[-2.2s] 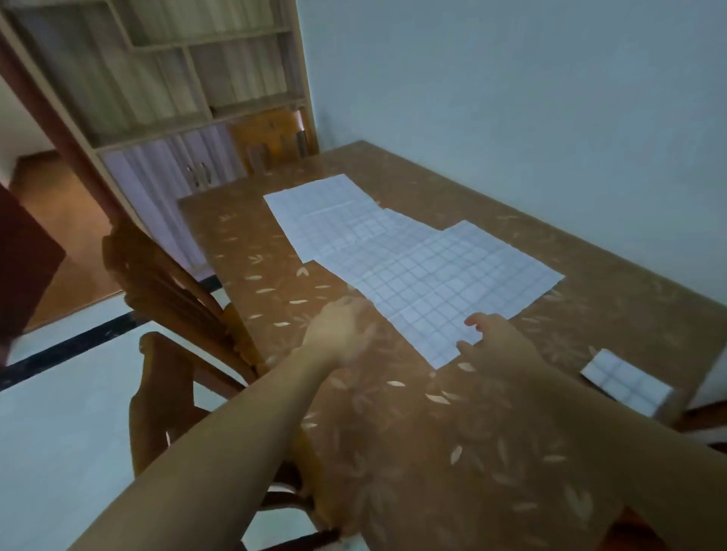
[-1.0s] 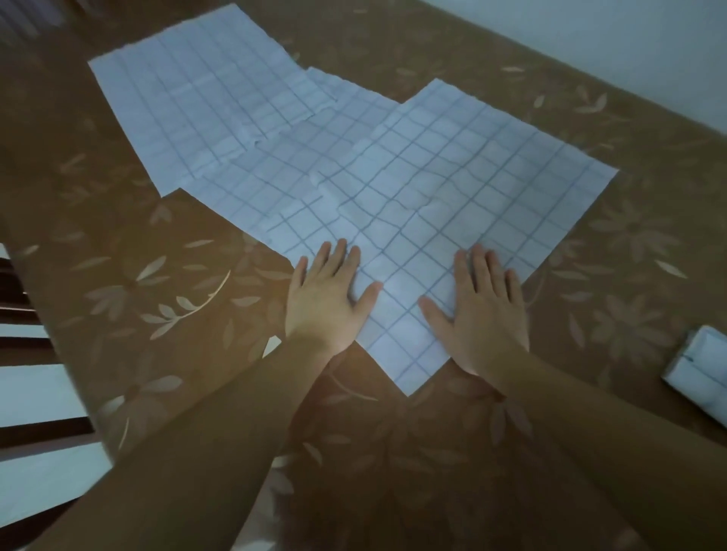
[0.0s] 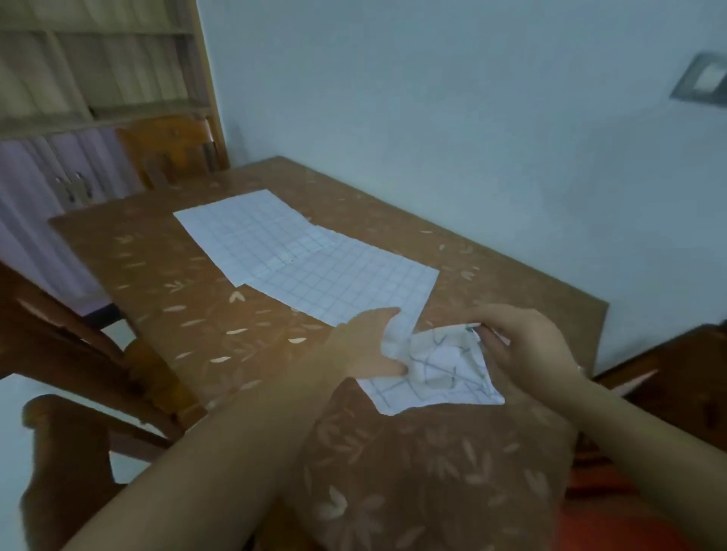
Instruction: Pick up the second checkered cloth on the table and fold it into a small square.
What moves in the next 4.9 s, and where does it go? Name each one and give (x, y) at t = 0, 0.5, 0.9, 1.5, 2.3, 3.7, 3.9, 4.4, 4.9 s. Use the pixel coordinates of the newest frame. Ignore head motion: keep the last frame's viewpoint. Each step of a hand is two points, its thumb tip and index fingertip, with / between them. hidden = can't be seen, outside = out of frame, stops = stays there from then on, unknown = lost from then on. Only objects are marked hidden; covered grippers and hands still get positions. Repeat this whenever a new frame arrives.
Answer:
white checkered cloth: (437, 369) (564, 382) outside outside outside outside outside outside outside
left hand: (410, 367)/(404, 310) (537, 360)/(521, 383) (596, 503)/outside (334, 483)/(333, 448) (455, 479)/(439, 384) outside outside (551, 540)/(555, 523) outside/(521, 531)
right hand: (481, 328)/(466, 324) outside outside outside outside outside outside unknown

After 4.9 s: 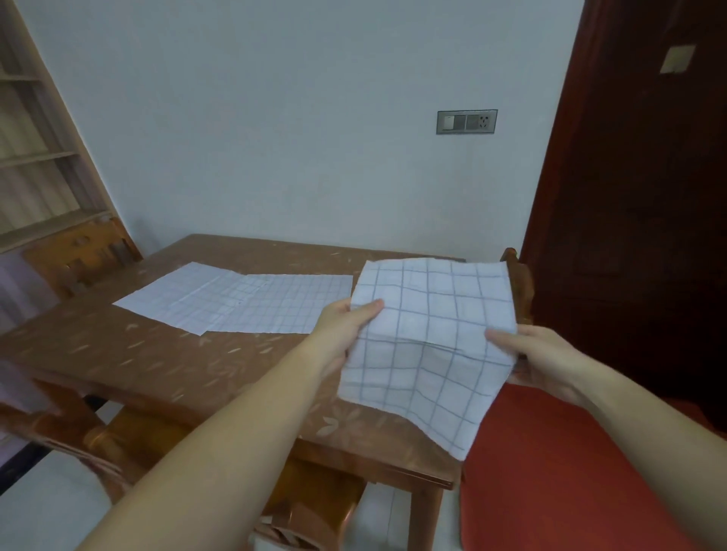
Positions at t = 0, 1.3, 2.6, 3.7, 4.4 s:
white checkered cloth: (429, 347) (430, 374) (431, 340) (421, 349) (436, 371)
left hand: (383, 303)/(385, 306) (418, 335)/(410, 341) (381, 274)/(393, 283) (390, 256)/(398, 282) (397, 242)/(385, 288)
right hand: (485, 331)/(474, 334) (418, 307)/(414, 320) (460, 266)/(455, 270) (434, 284)/(440, 289) (411, 234)/(435, 269)

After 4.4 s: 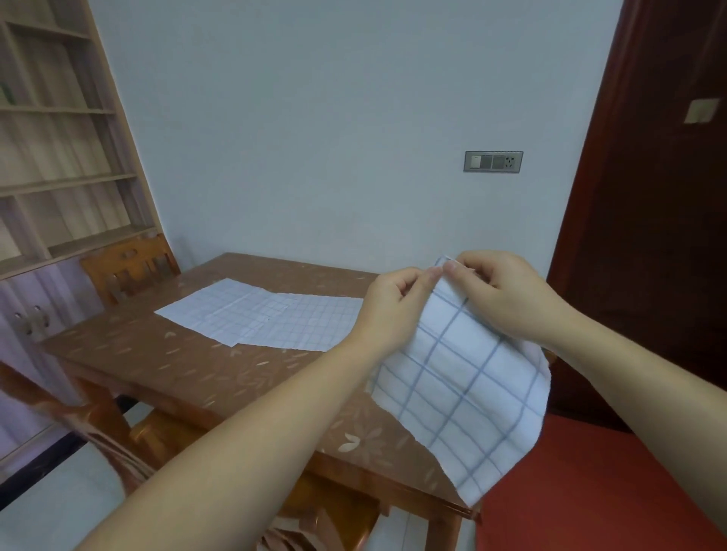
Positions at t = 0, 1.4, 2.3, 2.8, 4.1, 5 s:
white checkered cloth: (466, 381) (458, 332) (446, 334) (451, 366) (429, 380) (421, 367)
left hand: (435, 267)/(424, 305) (392, 278)/(408, 303) (400, 309)/(409, 319) (385, 326)/(398, 319) (400, 303)/(403, 320) (423, 265)/(415, 288)
right hand: (448, 260)/(467, 292) (474, 242)/(497, 258) (467, 329)/(459, 326) (484, 332)/(463, 332) (420, 294)/(418, 306) (427, 302)/(452, 339)

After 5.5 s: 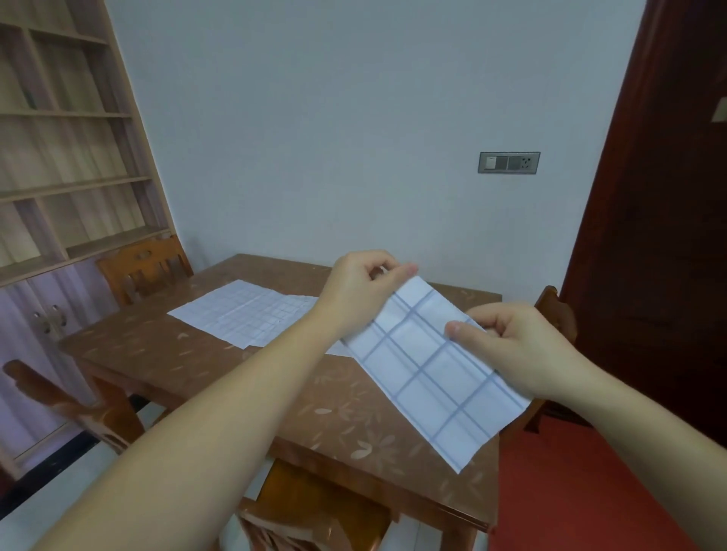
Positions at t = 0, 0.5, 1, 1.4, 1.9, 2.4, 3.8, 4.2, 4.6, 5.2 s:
white checkered cloth: (432, 369) (469, 335) (463, 354) (477, 346) (492, 320) (440, 324) (456, 369) (464, 383) (456, 339) (469, 347)
left hand: (412, 260)/(403, 285) (452, 318)/(460, 317) (434, 323)/(445, 315) (455, 321)/(462, 324) (468, 343)/(469, 324) (415, 347)/(420, 326) (445, 323)/(417, 359) (456, 356)/(430, 386) (453, 331)/(455, 351) (451, 343)/(459, 352)
right hand: (448, 320)/(455, 353) (499, 307)/(479, 320) (513, 330)/(490, 334) (530, 321)/(497, 325) (522, 333)/(515, 346) (470, 315)/(452, 325) (465, 301)/(470, 339) (465, 308)/(481, 344) (454, 371)/(439, 375) (498, 313)/(484, 317)

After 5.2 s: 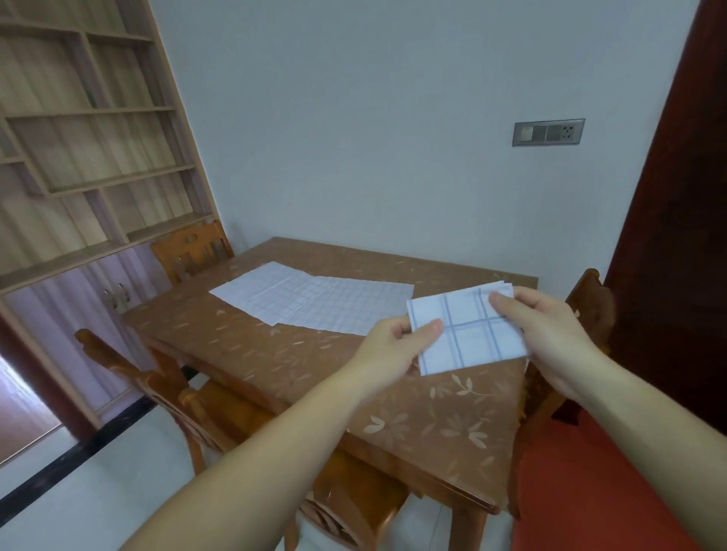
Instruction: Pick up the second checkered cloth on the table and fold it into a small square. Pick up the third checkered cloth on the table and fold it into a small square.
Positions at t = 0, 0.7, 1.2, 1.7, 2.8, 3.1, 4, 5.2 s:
white checkered cloth: (466, 328) (327, 337) (354, 374) (359, 395) (334, 392) stops
left hand: (439, 323)/(447, 333) (313, 312)/(306, 344) (336, 368)/(337, 374) (346, 407)/(347, 400) (225, 328)/(233, 317) (186, 307)/(195, 296) (159, 280)/(168, 275) (241, 294)/(245, 287)
right hand: (492, 294)/(478, 298) (362, 308)/(366, 338) (363, 389)/(359, 387) (381, 401)/(380, 393) (275, 337)/(297, 326) (237, 319)/(257, 306) (203, 295)/(227, 290) (250, 301)/(262, 297)

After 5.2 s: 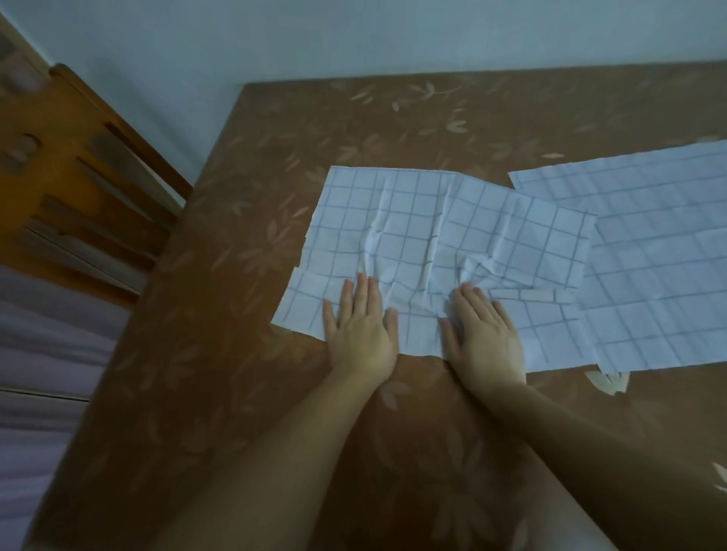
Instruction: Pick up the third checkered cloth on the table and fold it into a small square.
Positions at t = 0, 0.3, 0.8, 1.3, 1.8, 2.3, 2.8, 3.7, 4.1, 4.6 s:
white checkered cloth: (437, 261) (437, 278) (505, 360) outside hidden hidden hidden hidden hidden hidden
left hand: (392, 304)/(370, 272) (404, 333)/(395, 305) (484, 375)/(470, 405) unknown
right hand: (445, 318)/(455, 290) (444, 329)/(435, 330) (500, 422)/(487, 417) unknown

